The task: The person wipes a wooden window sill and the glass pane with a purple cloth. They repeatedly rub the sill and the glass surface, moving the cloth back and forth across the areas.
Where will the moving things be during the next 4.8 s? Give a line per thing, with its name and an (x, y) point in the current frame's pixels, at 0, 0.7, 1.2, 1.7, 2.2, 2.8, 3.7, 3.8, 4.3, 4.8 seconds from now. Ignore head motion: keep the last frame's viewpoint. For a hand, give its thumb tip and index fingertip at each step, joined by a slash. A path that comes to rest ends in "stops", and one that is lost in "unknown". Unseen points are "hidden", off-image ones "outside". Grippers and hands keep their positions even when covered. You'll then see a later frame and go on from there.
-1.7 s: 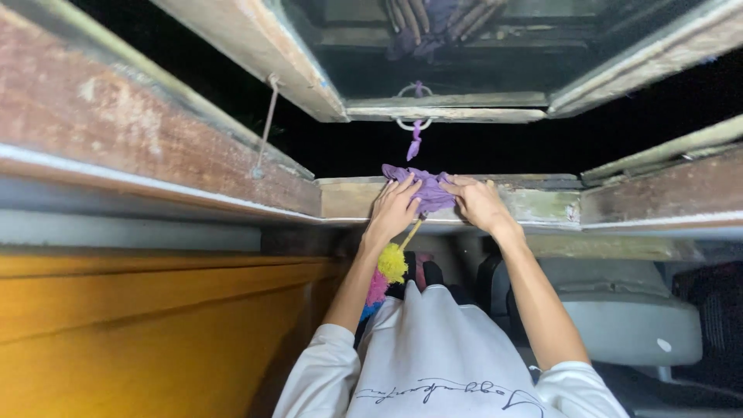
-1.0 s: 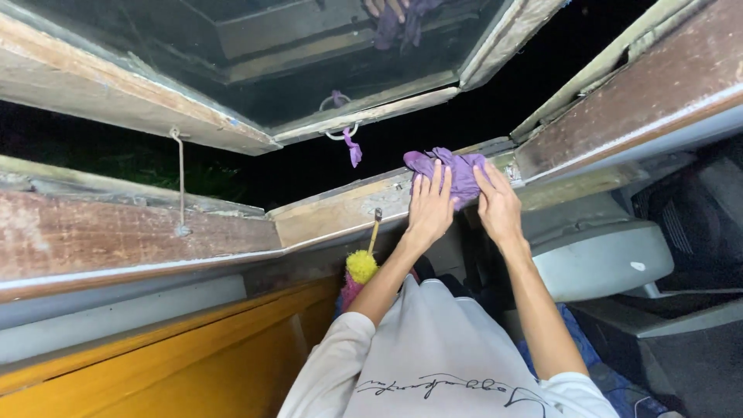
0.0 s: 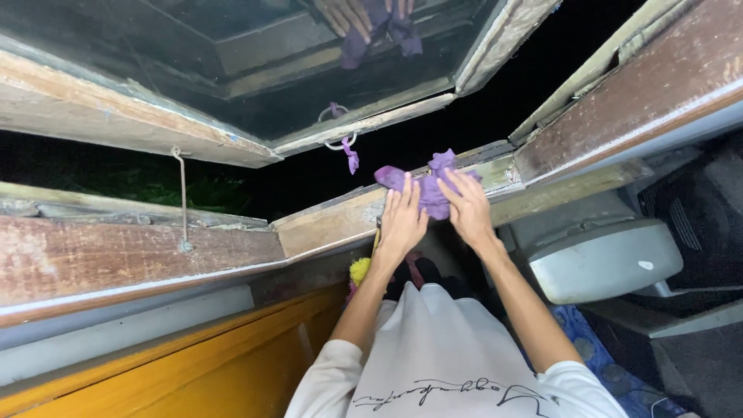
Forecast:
purple cloth: (430, 189) (443, 181) (460, 176) (436, 185) (451, 181) (464, 175) (444, 185) (434, 187) (358, 201) (302, 236)
left hand: (425, 212)/(417, 184) (437, 204)/(433, 174) (459, 203)/(453, 171) (430, 211)/(425, 179) (438, 213)/(438, 179) (452, 206)/(455, 172) (435, 214)/(431, 184) (428, 215)/(421, 186) (366, 223)/(343, 198) (318, 256)/(291, 242)
right hand: (450, 197)/(436, 180) (464, 193)/(452, 178) (488, 186)/(477, 172) (462, 195)/(449, 181) (471, 193)/(458, 179) (487, 187)/(478, 170) (465, 198)/(455, 179) (454, 200)/(445, 183) (385, 200)/(370, 190) (315, 235)/(299, 231)

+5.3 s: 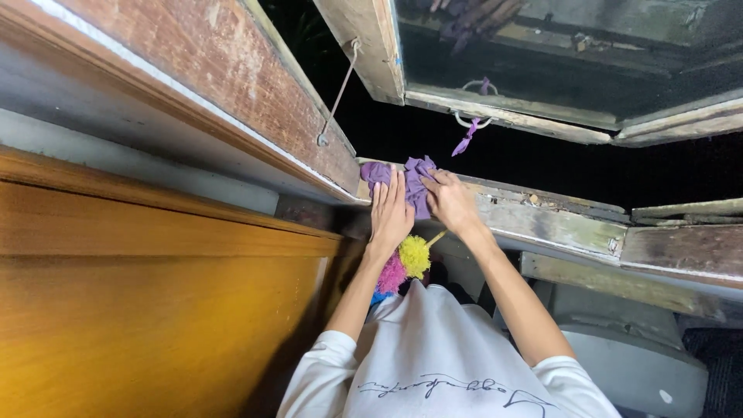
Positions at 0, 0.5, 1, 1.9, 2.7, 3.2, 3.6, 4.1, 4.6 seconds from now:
purple cloth: (409, 185) (407, 185) (401, 182) (410, 188) (433, 167) (588, 42) outside outside (655, 13)
left hand: (407, 205)/(401, 171) (400, 213)/(396, 176) (395, 200)/(389, 165) (405, 218)/(400, 183) (412, 175)/(417, 162) (556, 79)/(548, 25) (592, 18)/outside (587, 10)/outside (510, 2)/outside
right hand: (427, 194)/(421, 181) (429, 194)/(419, 184) (423, 190)/(413, 180) (438, 193)/(424, 185) (462, 173)/(450, 151) (692, 67)/(706, 38) (724, 45)/outside (718, 39)/outside (658, 68)/outside

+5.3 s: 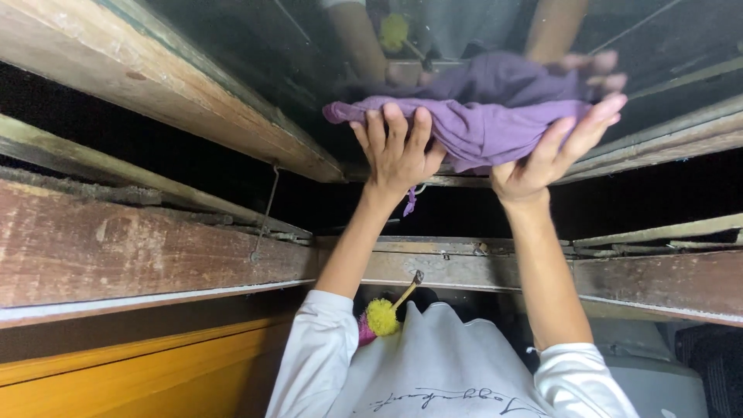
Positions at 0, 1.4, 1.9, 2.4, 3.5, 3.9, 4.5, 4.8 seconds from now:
purple cloth: (476, 130) (523, 150) (561, 147) (563, 142) (469, 138) (430, 153) (396, 155) (385, 151)
left hand: (445, 136)/(421, 113) (469, 152)/(478, 135) (492, 156)/(510, 137) (496, 148)/(521, 127) (419, 146)/(406, 124) (392, 157)/(390, 136) (371, 156)/(355, 143) (362, 146)/(343, 132)
right hand: (507, 164)/(572, 122) (536, 155)/(620, 142) (635, 149)/(659, 149) (597, 143)/(681, 137) (478, 132)/(556, 108) (445, 153)/(475, 131) (417, 153)/(422, 136) (401, 149)/(406, 129)

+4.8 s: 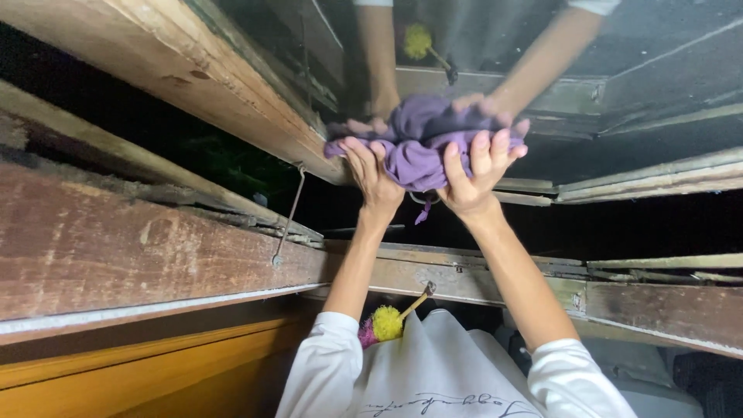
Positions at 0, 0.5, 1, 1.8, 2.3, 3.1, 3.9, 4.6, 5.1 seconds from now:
purple cloth: (417, 163) (451, 166) (492, 167) (545, 172) (585, 176) (541, 180) (479, 172) (427, 175) (420, 178)
left hand: (391, 156)/(374, 140) (406, 165)/(399, 149) (427, 168)/(432, 150) (487, 164)/(499, 156) (513, 171)/(540, 158) (470, 182)/(497, 167) (422, 172)/(432, 155) (398, 168)/(388, 151) (392, 172)/(384, 154)
right hand: (435, 162)/(444, 143) (484, 156)/(501, 141) (525, 150)/(573, 141) (612, 174)/(680, 172) (701, 169)/(739, 156) (571, 176)/(636, 170) (513, 161)/(541, 151) (450, 179)/(452, 152) (452, 190)/(436, 164)

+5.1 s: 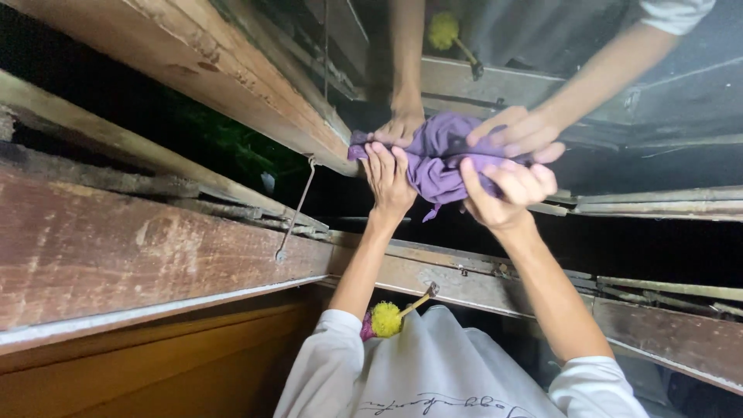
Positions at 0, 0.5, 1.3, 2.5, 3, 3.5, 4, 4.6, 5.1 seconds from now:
purple cloth: (437, 175) (462, 178) (550, 188) (581, 199) (541, 186) (492, 178) (464, 178) (430, 177) (420, 177)
left hand: (406, 166)/(400, 145) (423, 167)/(422, 149) (479, 166)/(494, 159) (516, 190)/(553, 182) (476, 176)/(502, 165) (432, 164)/(440, 145) (418, 166)/(423, 148) (403, 168)/(396, 149) (400, 168)/(387, 146)
right hand: (470, 192)/(456, 164) (498, 179)/(497, 167) (611, 192)/(641, 194) (647, 205)/(699, 198) (568, 177)/(646, 182) (527, 180)/(588, 163) (483, 178)/(505, 160) (445, 185)/(438, 161) (434, 178)/(417, 162)

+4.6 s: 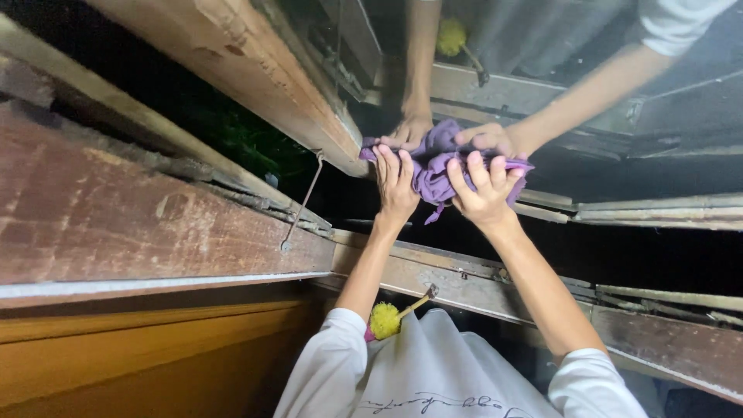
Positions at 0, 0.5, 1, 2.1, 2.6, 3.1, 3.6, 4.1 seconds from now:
purple cloth: (435, 178) (426, 176) (472, 178) (516, 250) (555, 306) (532, 298) (514, 294) (529, 300)
left hand: (409, 168)/(404, 148) (406, 167)/(395, 145) (440, 169)/(441, 148) (476, 244)/(506, 227) (514, 323)/(542, 303) (489, 313)/(521, 292) (475, 316)/(500, 301) (491, 317)/(529, 302)
right hand: (450, 185)/(444, 161) (440, 178)/(424, 161) (484, 183)/(496, 162) (550, 257)/(560, 240) (589, 344)/(594, 322) (544, 339)/(543, 307) (526, 334)/(519, 301) (546, 340)/(544, 307)

